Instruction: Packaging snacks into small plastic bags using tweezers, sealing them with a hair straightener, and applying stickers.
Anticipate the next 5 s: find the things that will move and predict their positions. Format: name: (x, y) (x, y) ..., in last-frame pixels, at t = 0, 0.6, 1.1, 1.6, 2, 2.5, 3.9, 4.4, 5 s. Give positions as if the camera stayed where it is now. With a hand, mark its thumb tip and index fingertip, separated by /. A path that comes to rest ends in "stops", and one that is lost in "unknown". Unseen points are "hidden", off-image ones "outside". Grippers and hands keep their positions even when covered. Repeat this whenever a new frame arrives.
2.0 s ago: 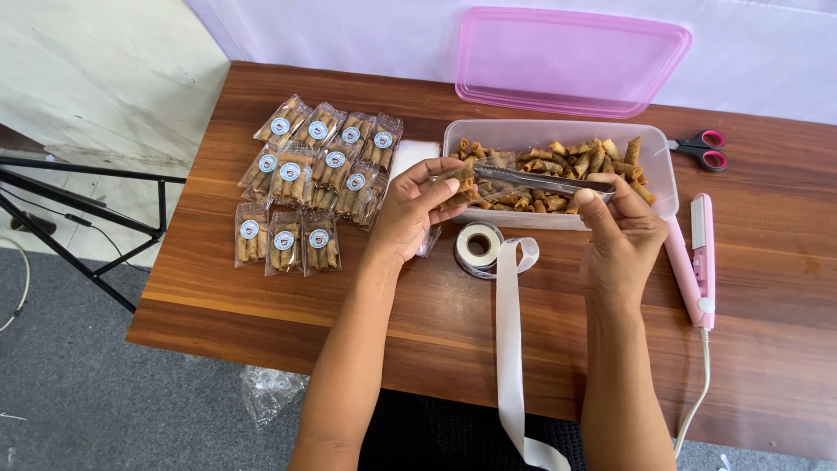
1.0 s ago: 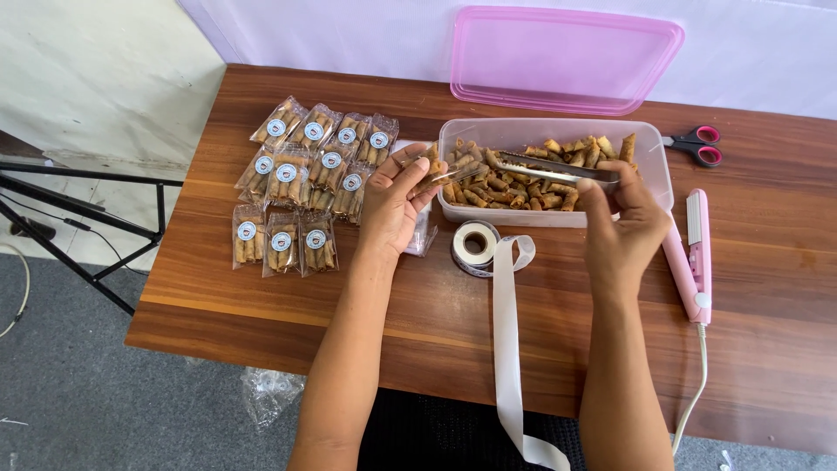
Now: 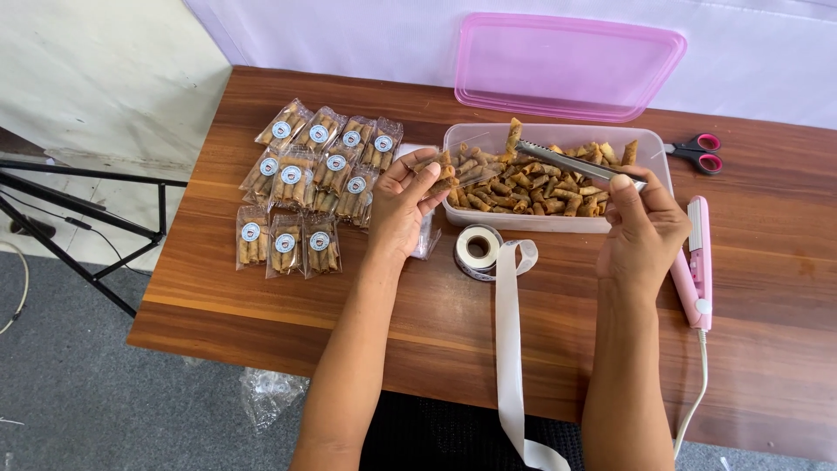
metal tongs: (575, 164) (552, 178) (543, 185) (548, 179) (582, 165) (530, 184) (544, 187) (569, 174) (568, 178)
fried rolled snack: (513, 136) (486, 164) (476, 179) (473, 181) (447, 165) (441, 162) (443, 162) (451, 166) (464, 173)
left hand: (437, 170)/(434, 155) (442, 174)/(439, 156) (453, 183)/(449, 158) (453, 182)/(450, 160) (429, 169)/(426, 152) (423, 165)/(420, 148) (426, 165)/(423, 148) (434, 169)/(430, 152) (444, 174)/(443, 158)
right hand: (616, 177)/(621, 168) (589, 183)/(596, 175) (575, 185)/(582, 176) (583, 181)/(591, 175) (619, 176)/(625, 166) (520, 194)/(531, 177) (560, 192)/(579, 179) (604, 179)/(607, 177) (607, 183)/(610, 177)

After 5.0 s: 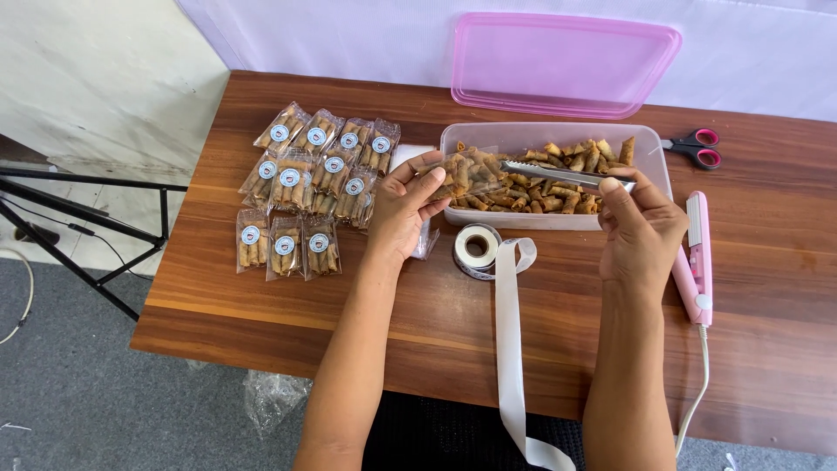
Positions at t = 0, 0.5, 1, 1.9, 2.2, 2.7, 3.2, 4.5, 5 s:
metal tongs: (565, 175) (544, 177) (575, 173) (547, 194) stops
small clear snack bag: (464, 173) (459, 169) (458, 166) (476, 172) (482, 178) (485, 180) (483, 180) (483, 183) (487, 178)
pink hair straightener: (694, 262) (694, 262) (694, 262) (694, 262) (694, 258) (718, 263) (564, 263) (542, 229) (543, 217)
fried rolled snack: (493, 165) (473, 167) (466, 162) (483, 171) (490, 177) (492, 179) (493, 181) (498, 182) (503, 175)
left hand: (441, 174)/(440, 158) (450, 179)/(442, 157) (444, 178)/(437, 157) (459, 188)/(456, 162) (464, 192)/(463, 166) (468, 194)/(466, 166) (470, 191)/(468, 165) (473, 190)/(472, 164) (471, 188)/(469, 156)
right hand: (604, 180)/(607, 174) (583, 184)/(599, 171) (596, 181)/(615, 169) (635, 226)/(660, 217) (656, 261)/(705, 276) (699, 269)/(699, 261) (549, 287)/(557, 252) (531, 244)/(528, 231) (537, 239)/(528, 226)

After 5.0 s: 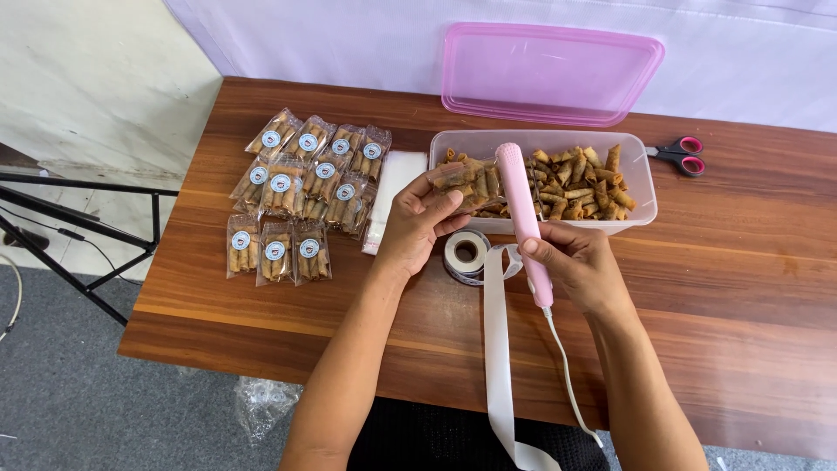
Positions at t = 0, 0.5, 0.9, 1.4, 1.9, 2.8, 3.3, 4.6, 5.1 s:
small clear snack bag: (476, 184) (474, 185) (474, 181) (470, 183) (478, 184) (477, 184) (500, 191) (579, 297) (562, 321)
pink hair straightener: (524, 225) (525, 228) (534, 225) (523, 229) (529, 227) (558, 228) (690, 270) (687, 283) (687, 283)
fried rolled snack: (492, 182) (494, 182) (490, 177) (481, 181) (496, 181) (492, 180) (507, 187) (586, 281) hidden
left hand: (460, 195)/(458, 163) (461, 193)/(457, 176) (454, 188)/(452, 171) (459, 191)/(454, 170) (467, 196)/(460, 166) (460, 192)/(457, 167) (468, 205)/(466, 181) (560, 313)/(555, 281) (555, 284)/(560, 270)
right hand: (525, 245)/(517, 232) (524, 246)/(515, 236) (536, 243)/(527, 238) (516, 249)/(516, 231) (527, 242)/(521, 233) (555, 248)/(549, 239) (669, 280)/(701, 316) (641, 302)/(645, 276) (570, 299)/(575, 279)

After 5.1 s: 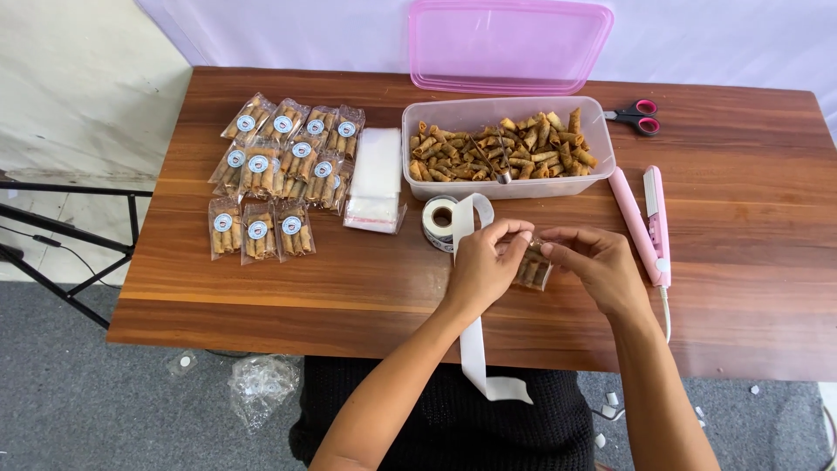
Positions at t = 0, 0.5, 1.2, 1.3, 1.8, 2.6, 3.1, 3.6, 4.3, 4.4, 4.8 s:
small clear snack bag: (532, 263) (533, 256) (532, 245) stops
round blue sticker: hidden hidden hidden hidden (449, 232) (457, 214) (459, 209) (462, 213) stops
left hand: (526, 235)/(530, 223) (515, 239)/(525, 218) (430, 227)/(443, 231) (430, 216)/(442, 216) (453, 222)/(453, 195) (458, 221)/(449, 178) (457, 224)/(454, 182) (459, 227)/(458, 183) (458, 229)/(460, 185) (457, 228)/(458, 183) (457, 224)/(453, 180)
right hand: (541, 249)/(545, 231) (540, 224)/(540, 218) (455, 240)/(452, 233) (451, 254)/(450, 244) (454, 276)/(454, 264) (456, 262)/(482, 240) (468, 215)/(472, 198) (470, 218)/(470, 208) (472, 220)/(467, 214) (468, 220)/(473, 205) (471, 218)/(471, 212)

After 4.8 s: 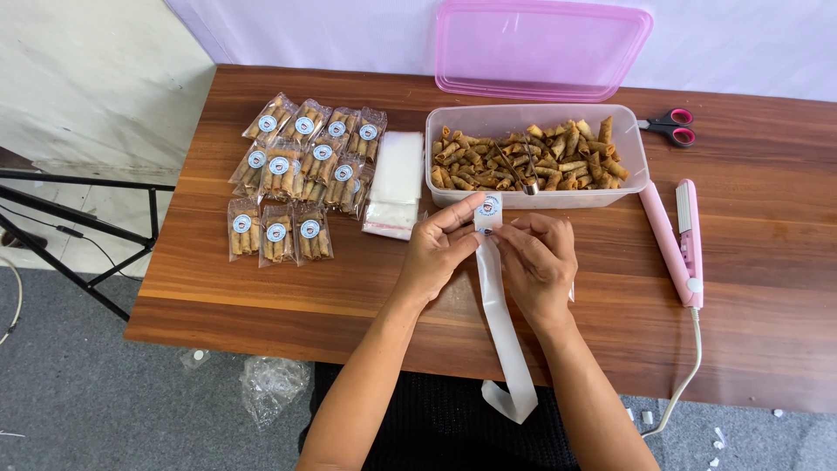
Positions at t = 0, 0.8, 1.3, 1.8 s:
round blue sticker: (488, 230) (567, 237) (563, 259) (560, 257)
left hand: (481, 236)/(478, 190) (477, 235)/(476, 223) (508, 245)/(517, 232) (551, 276)/(553, 266)
right hand: (497, 232)/(497, 226) (577, 239)/(582, 232) (571, 258)/(572, 242) (570, 257)/(574, 242)

